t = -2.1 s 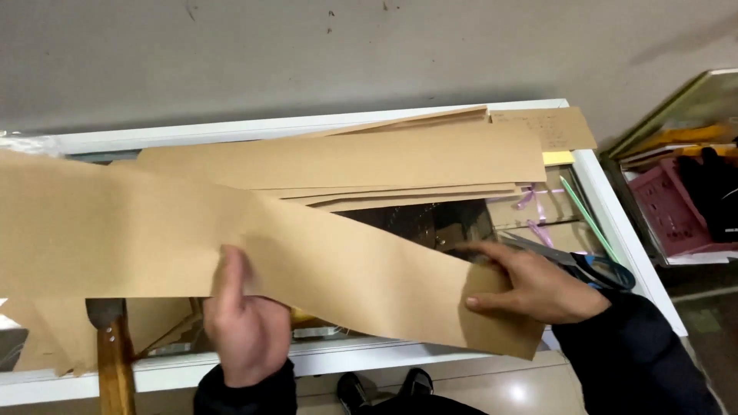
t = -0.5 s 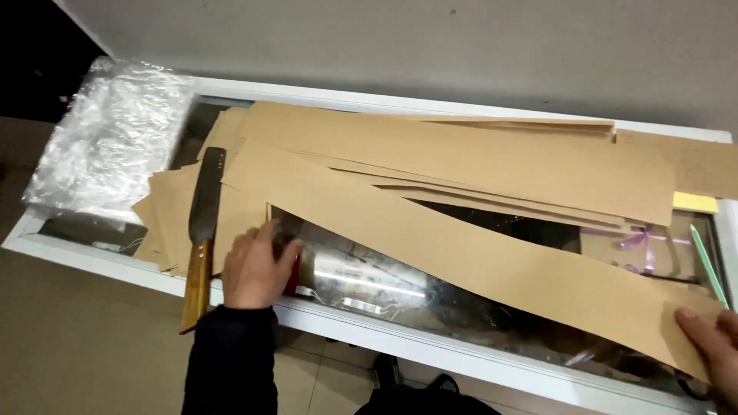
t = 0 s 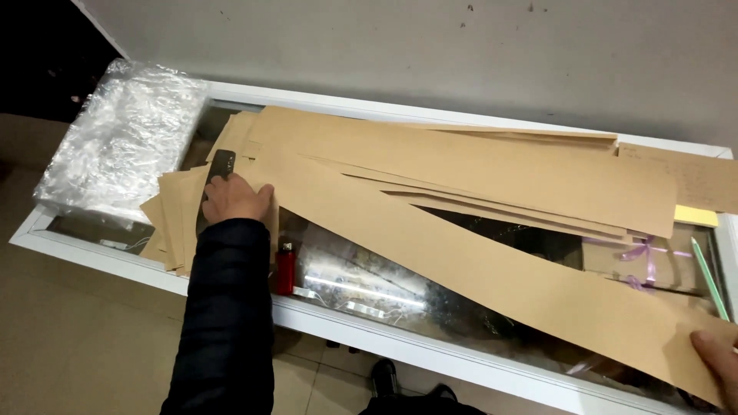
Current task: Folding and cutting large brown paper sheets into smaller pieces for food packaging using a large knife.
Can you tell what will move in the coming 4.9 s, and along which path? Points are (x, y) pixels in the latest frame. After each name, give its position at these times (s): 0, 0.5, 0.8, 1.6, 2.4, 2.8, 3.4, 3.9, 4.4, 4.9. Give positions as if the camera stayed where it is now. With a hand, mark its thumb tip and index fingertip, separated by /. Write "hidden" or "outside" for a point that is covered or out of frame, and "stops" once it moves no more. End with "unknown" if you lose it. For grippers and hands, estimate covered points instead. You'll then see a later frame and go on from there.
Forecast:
brown paper strip: (475, 266) (479, 266) (471, 268) (450, 281) (468, 286) (467, 289) (464, 293) (463, 292) (481, 300) (495, 302)
left hand: (269, 185)/(236, 185) (279, 177)/(244, 180) (267, 176)/(253, 160) (557, 351)/(575, 337) (458, 310)/(459, 267) (397, 284)/(390, 242) (388, 288)/(387, 253) (389, 289)/(386, 255) (392, 293)/(396, 258) (396, 300)/(400, 263)

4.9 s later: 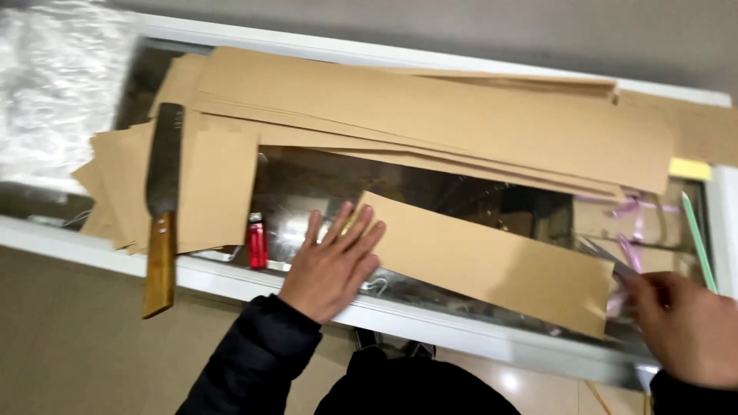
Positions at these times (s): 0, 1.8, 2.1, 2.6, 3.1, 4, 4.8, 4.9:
brown paper strip: (484, 261) (369, 202) (467, 237) (496, 262) (489, 263) (494, 264) (489, 264) (488, 265)
red lighter: (257, 241) (285, 210) (315, 193) (362, 214) (366, 173) (360, 220) (323, 248) (309, 240)
left hand: (380, 263)/(383, 222) (287, 218)/(277, 217) (324, 195)/(316, 175) (358, 223)/(363, 217) (365, 180)/(368, 168) (359, 230)/(360, 226) (325, 260)/(333, 234) (313, 255)/(309, 211)
right hand: (625, 272)/(640, 284) (361, 244)/(365, 214) (370, 245)/(374, 218) (376, 253)/(384, 235) (372, 258)/(382, 233) (380, 256)/(385, 236) (397, 254)/(401, 225) (416, 243)/(425, 214)

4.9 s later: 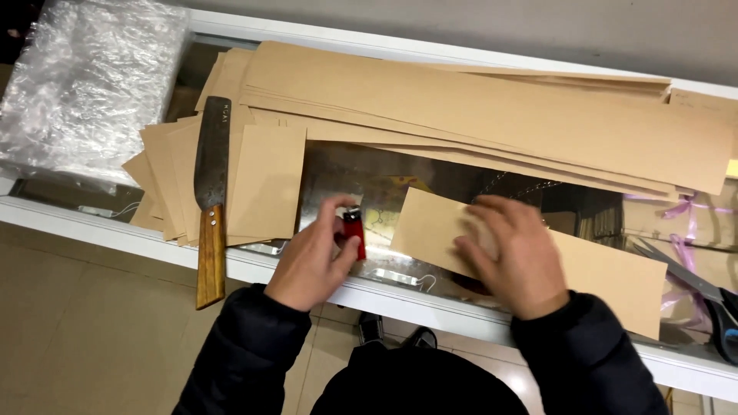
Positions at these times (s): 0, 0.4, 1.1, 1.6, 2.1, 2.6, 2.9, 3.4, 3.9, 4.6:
brown paper strip: (533, 263) (528, 261) (527, 306) (504, 306) (478, 289) (489, 271) (528, 260) (555, 275) (581, 274) (576, 272)
large knife with wooden handle: (212, 201) (212, 201) (212, 201) (212, 201) (212, 201) (212, 201) (217, 198) (253, 165) (389, 218) (387, 213)
left hand: (355, 249)/(351, 205) (357, 240)/(345, 205) (423, 254)/(415, 238) (438, 266)/(434, 232) (411, 240)/(383, 185) (296, 213)/(284, 190) (234, 234)/(199, 210) (260, 214)/(222, 188) (353, 253)/(339, 226) (352, 248)/(340, 219)
right hand: (457, 239)/(466, 210) (459, 254)/(493, 205) (447, 283)/(486, 232) (496, 282)/(512, 254) (484, 279)/(472, 273) (487, 263)/(469, 257) (529, 235)/(513, 244) (557, 244)/(543, 256) (593, 250)/(570, 246) (587, 251)/(565, 245)

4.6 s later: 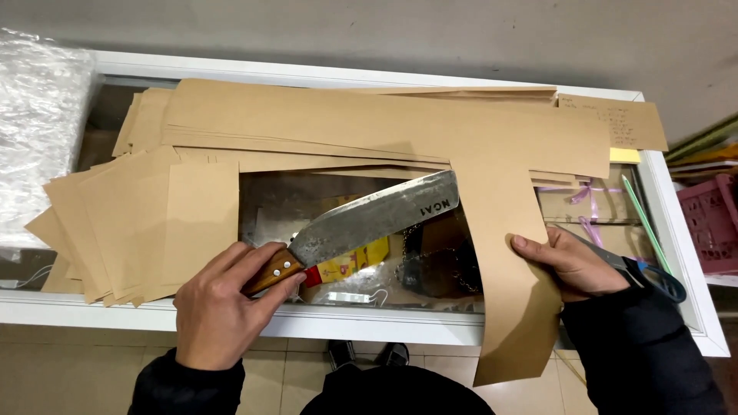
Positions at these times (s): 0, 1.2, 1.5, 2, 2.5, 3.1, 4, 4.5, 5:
brown paper strip: (510, 263) (505, 265) (482, 266) (471, 276) (489, 280) (470, 284) (467, 287) (487, 286) (464, 299)
large knife with wooden handle: (329, 236) (327, 242) (352, 239) (377, 233) (346, 256) (371, 245) (366, 251) (329, 254) (375, 246)
left hand: (298, 277)/(281, 249) (298, 277)/(280, 255) (329, 277)/(309, 246) (358, 268)/(336, 239) (320, 290)/(299, 259) (350, 275)/(331, 246) (351, 281)/(329, 248) (299, 285)/(282, 254) (350, 279)/(334, 246)
right hand: (514, 243)/(497, 240) (507, 241)/(493, 246) (478, 253)/(467, 256) (466, 269)/(455, 273) (485, 270)/(476, 279) (461, 277)/(451, 283) (457, 280)/(445, 283) (481, 281)/(470, 284) (456, 296)/(447, 299)

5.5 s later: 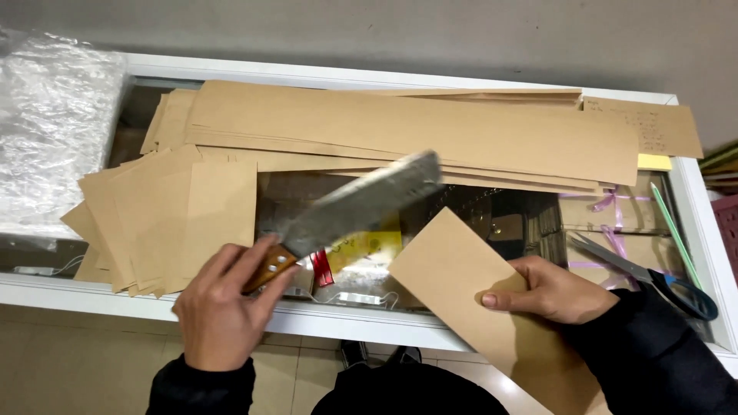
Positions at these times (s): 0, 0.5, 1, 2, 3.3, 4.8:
brown paper strip: (496, 314) (498, 253) (512, 209) (368, 250) (429, 259) (423, 264)
brown paper strip: hidden (480, 264) (505, 227) stops
large knife with wooden handle: (323, 225) (245, 214) (241, 224) stops
left hand: (295, 277)/(271, 239) (240, 262)/(214, 253) (293, 258)/(274, 232) (267, 242)/(280, 269) (427, 289)/(420, 238) (380, 277)/(385, 242)
right hand: (484, 302)/(473, 301) (477, 225)/(492, 229) (536, 189)/(520, 173) (502, 273)/(512, 290) (471, 258)/(490, 275) (472, 265)/(477, 278)

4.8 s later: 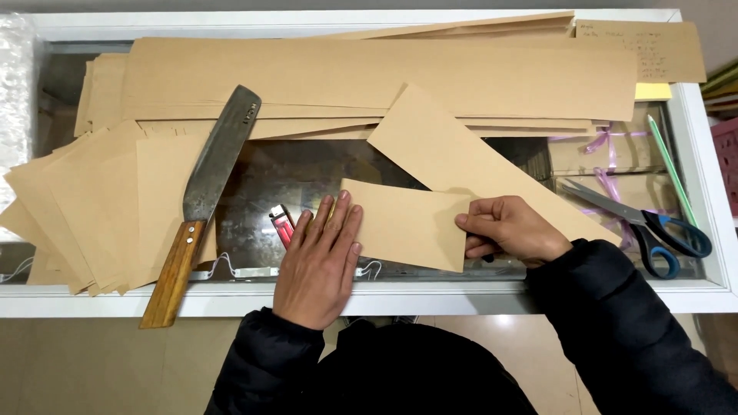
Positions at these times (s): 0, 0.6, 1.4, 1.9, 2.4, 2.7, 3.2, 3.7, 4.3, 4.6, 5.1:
red lighter: (285, 228) (285, 228) (285, 228) (285, 228) (277, 227) (296, 225) (324, 217) (331, 165) (325, 228) (331, 264) (332, 198)
left hand: (358, 246)/(359, 208) (357, 246)/(360, 209) (364, 254)/(365, 210) (357, 249)/(350, 199) (305, 230)/(268, 199) (314, 234)/(300, 222) (329, 229)/(335, 213) (335, 181)/(334, 163) (332, 239)/(332, 220) (335, 275)/(342, 255) (342, 208)/(339, 192)
right hand: (456, 222)/(462, 234) (456, 220)/(461, 233) (482, 200)/(492, 192) (382, 239)/(386, 222) (371, 246)/(375, 217) (371, 247)/(374, 218) (365, 252)/(365, 224) (366, 254)/(364, 228) stops

